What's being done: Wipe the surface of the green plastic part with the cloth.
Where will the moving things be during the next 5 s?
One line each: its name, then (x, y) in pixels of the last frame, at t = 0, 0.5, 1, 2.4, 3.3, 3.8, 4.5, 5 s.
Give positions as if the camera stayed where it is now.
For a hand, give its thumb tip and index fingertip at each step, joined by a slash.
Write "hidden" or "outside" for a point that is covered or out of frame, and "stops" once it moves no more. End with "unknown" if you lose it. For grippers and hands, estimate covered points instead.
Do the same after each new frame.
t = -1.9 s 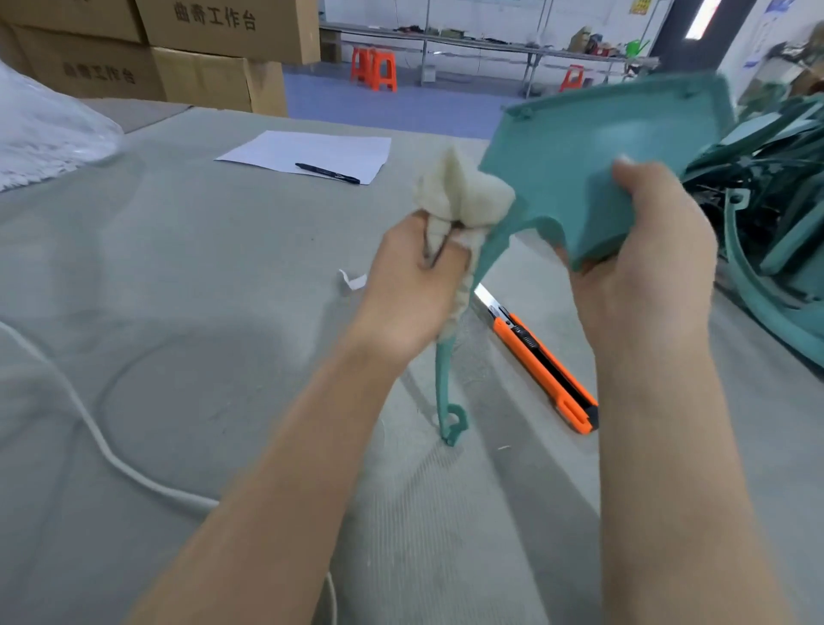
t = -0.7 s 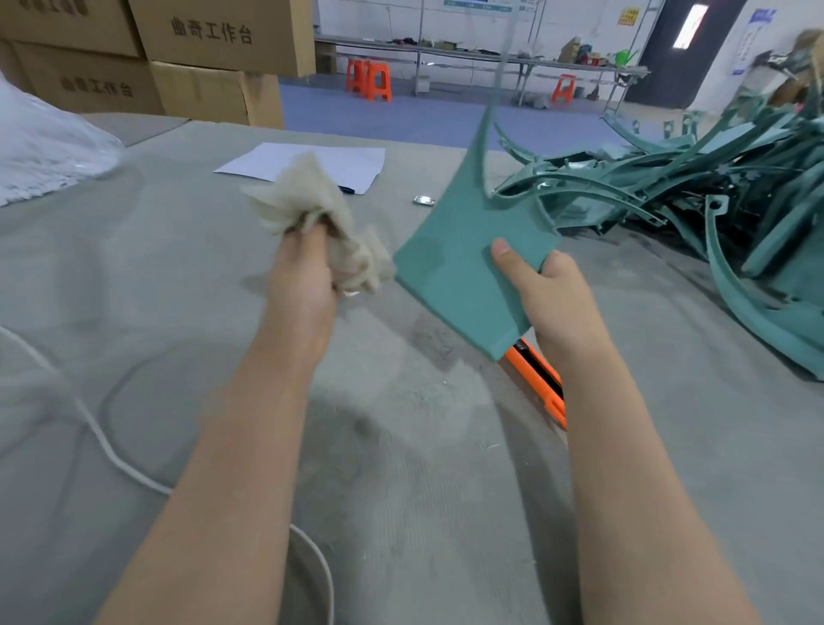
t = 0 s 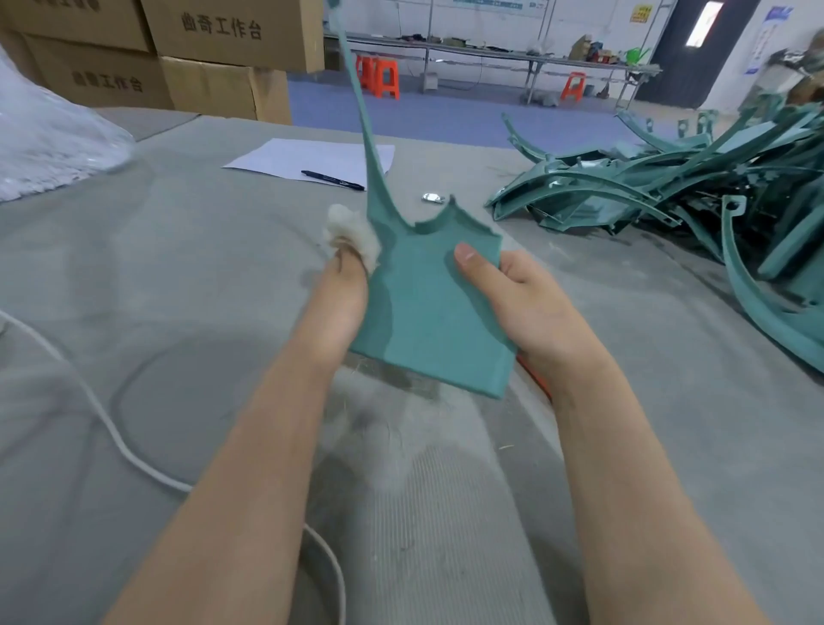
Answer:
green plastic part with long thin arm: (431, 296) (440, 322) (415, 266) (482, 309) (451, 239) (414, 251) (394, 268) (340, 257)
off-white cloth: (352, 235) (369, 246) (314, 249) (303, 249) (406, 265) (354, 255) (275, 229) (441, 231)
left hand: (354, 228)/(378, 242) (362, 228)/(378, 254) (303, 229)/(327, 257) (259, 220)/(278, 247) (424, 244)/(421, 241) (323, 225)/(345, 258) (253, 211)/(270, 224) (428, 225)/(430, 206)
right hand: (459, 249)/(434, 278) (473, 260)/(452, 292) (434, 277)/(431, 259) (520, 293)/(504, 276) (458, 253)/(459, 241) (459, 248)/(451, 252) (466, 255)/(455, 248) (436, 268)/(432, 262)

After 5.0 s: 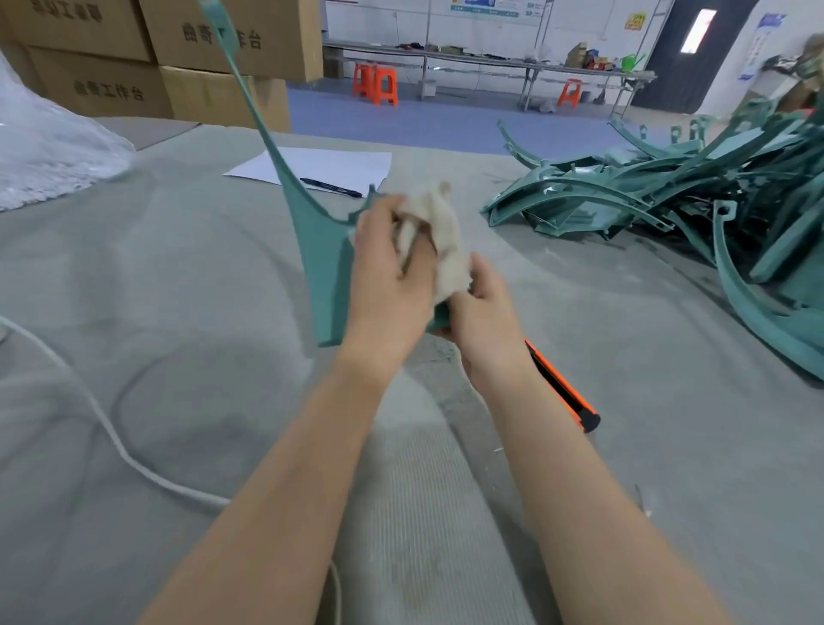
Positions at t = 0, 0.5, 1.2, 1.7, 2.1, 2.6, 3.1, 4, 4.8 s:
green plastic part with long thin arm: (337, 264) (442, 300) (387, 261) (401, 266) (391, 246) (366, 237) (405, 228) (399, 278) (403, 246)
off-white cloth: (435, 238) (407, 259) (417, 244) (442, 253) (439, 259) (472, 262) (444, 307) (466, 267) (518, 259)
left hand: (423, 233)/(424, 214) (387, 256)/(385, 255) (364, 221)/(431, 226) (381, 223)/(444, 243) (349, 217)/(419, 225) (366, 244)/(373, 227) (413, 248)/(419, 230) (398, 270)/(415, 261) (393, 249)/(400, 244)
right hand: (432, 274)/(427, 268) (484, 244)/(467, 244) (427, 280)/(420, 223) (440, 292)/(429, 230) (434, 299)/(427, 236) (472, 270)/(455, 249) (453, 274)/(438, 281) (454, 273)/(443, 248) (515, 247)/(505, 240)

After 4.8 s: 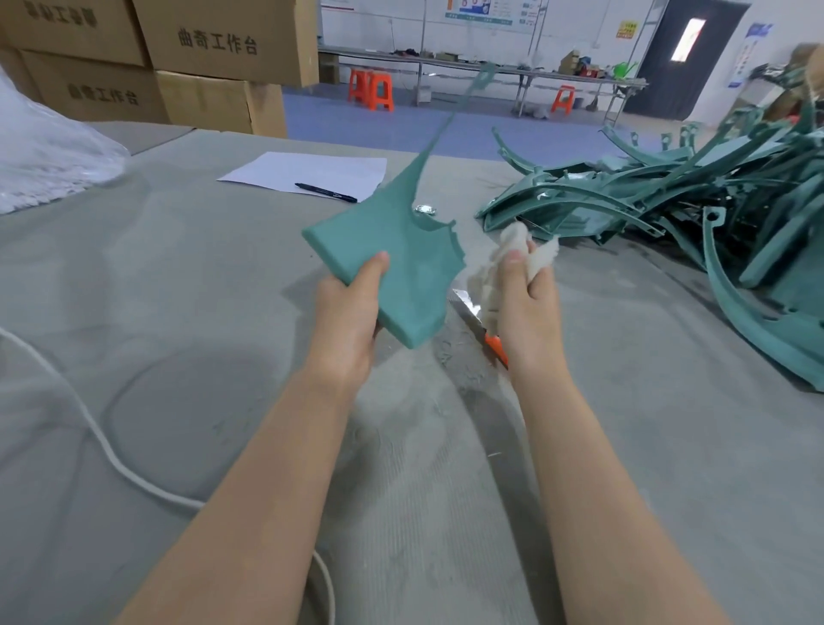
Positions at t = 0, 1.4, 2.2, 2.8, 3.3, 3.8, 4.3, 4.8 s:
green plastic part with long thin arm: (397, 251) (461, 302) (458, 281) (502, 287) (404, 253) (421, 263) (417, 250) (408, 217)
off-white cloth: (511, 264) (523, 258) (525, 245) (577, 306) (479, 276) (493, 270) (465, 302) (430, 303)
left hand: (387, 254)/(394, 249) (471, 308)/(465, 312) (471, 291)/(461, 296) (487, 305)/(513, 336) (398, 251)/(405, 241) (404, 248)/(415, 237) (400, 241)/(418, 232) (390, 231)/(413, 216)
right hand: (508, 253)/(498, 245) (509, 267)/(507, 249) (509, 273)/(519, 213) (571, 302)/(577, 293) (494, 251)/(496, 242) (520, 249)/(486, 261) (483, 246)/(483, 299) (421, 265)/(405, 270)

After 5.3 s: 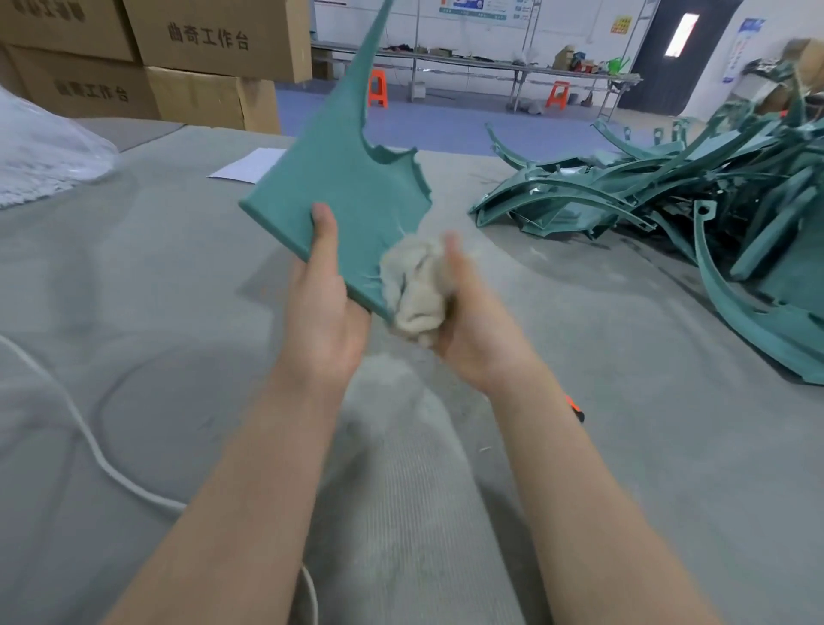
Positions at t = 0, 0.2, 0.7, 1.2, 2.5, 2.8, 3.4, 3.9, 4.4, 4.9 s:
green plastic part with long thin arm: (350, 200) (382, 196) (419, 263) (389, 207) (422, 283) (403, 345) (434, 298) (449, 311) (439, 332) (374, 264)
off-white cloth: (416, 283) (437, 286) (529, 272) (415, 275) (560, 266) (445, 293) (525, 275) (520, 236) (583, 295) (603, 281)
left hand: (324, 209)/(355, 196) (352, 214)/(384, 198) (399, 251)/(411, 242) (370, 226)/(395, 208) (392, 264)/(403, 256) (372, 292)/(397, 301) (418, 290)/(422, 272) (457, 313)/(466, 295) (442, 318)/(442, 324) (373, 230)/(379, 241)
right hand: (438, 234)/(409, 275) (419, 255)/(420, 282) (522, 235)/(493, 274) (411, 252)/(405, 285) (594, 241)/(562, 260) (429, 301)/(412, 274) (544, 250)/(508, 273) (504, 243)/(528, 213) (585, 294)/(596, 287) (608, 274)/(600, 264)

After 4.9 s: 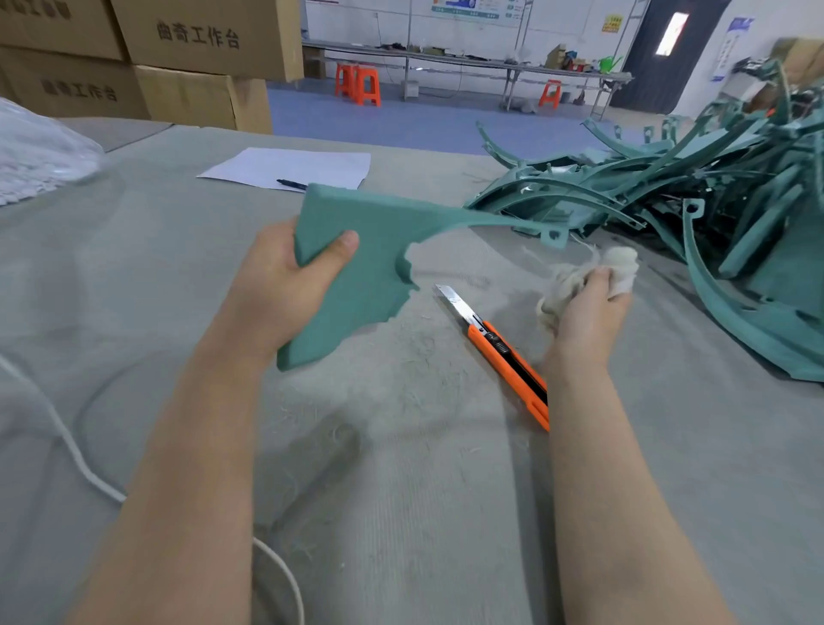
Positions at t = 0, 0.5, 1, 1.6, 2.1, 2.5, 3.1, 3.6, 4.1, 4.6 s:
green plastic part with long thin arm: (360, 264) (335, 284) (382, 265) (427, 325) (365, 245) (397, 240) (403, 253) (388, 239) (397, 261) (391, 287)
off-white cloth: (592, 280) (541, 289) (460, 261) (502, 263) (473, 268) (460, 259) (501, 248) (421, 262) (470, 282) (460, 275)
left hand: (359, 230)/(366, 241) (333, 236)/(338, 257) (351, 225)/(361, 225) (389, 281)/(423, 279) (344, 229)/(356, 221) (380, 235)/(397, 222) (390, 242)/(407, 236) (382, 240)/(404, 232) (391, 248)/(408, 244) (374, 241)/(411, 246)
right hand: (597, 273)/(589, 263) (543, 269)/(528, 276) (473, 237)/(448, 245) (499, 232)/(487, 288) (506, 227)/(449, 250) (455, 248)/(461, 234) (489, 237)/(499, 215) (417, 258)/(416, 258) (464, 263)/(462, 269) (450, 248)/(471, 251)

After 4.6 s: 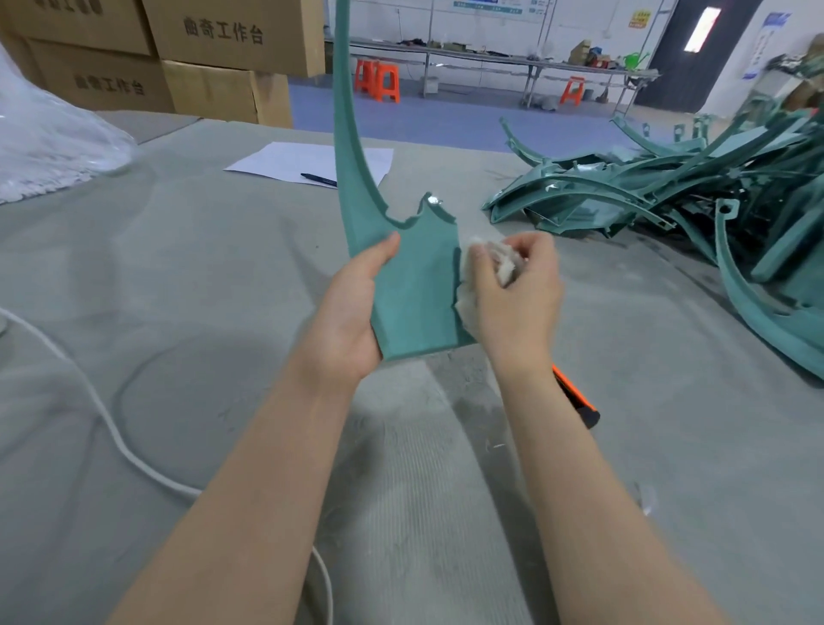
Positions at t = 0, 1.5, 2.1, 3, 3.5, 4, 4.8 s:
green plastic part with long thin arm: (418, 281) (408, 299) (433, 330) (481, 359) (433, 290) (406, 257) (375, 217)
off-white cloth: (487, 271) (439, 271) (449, 244) (513, 229) (513, 234) (412, 261) (513, 288)
left hand: (403, 235)/(440, 241) (362, 227)/(418, 248) (407, 238)/(459, 259) (480, 281)/(500, 307) (401, 224)/(443, 240) (374, 211)/(426, 227) (278, 210)/(338, 193)
right hand: (477, 244)/(499, 247) (436, 273)/(434, 262) (442, 246)/(452, 268) (504, 226)/(498, 259) (508, 224)/(501, 234) (414, 278)/(419, 262) (521, 260)/(512, 272)

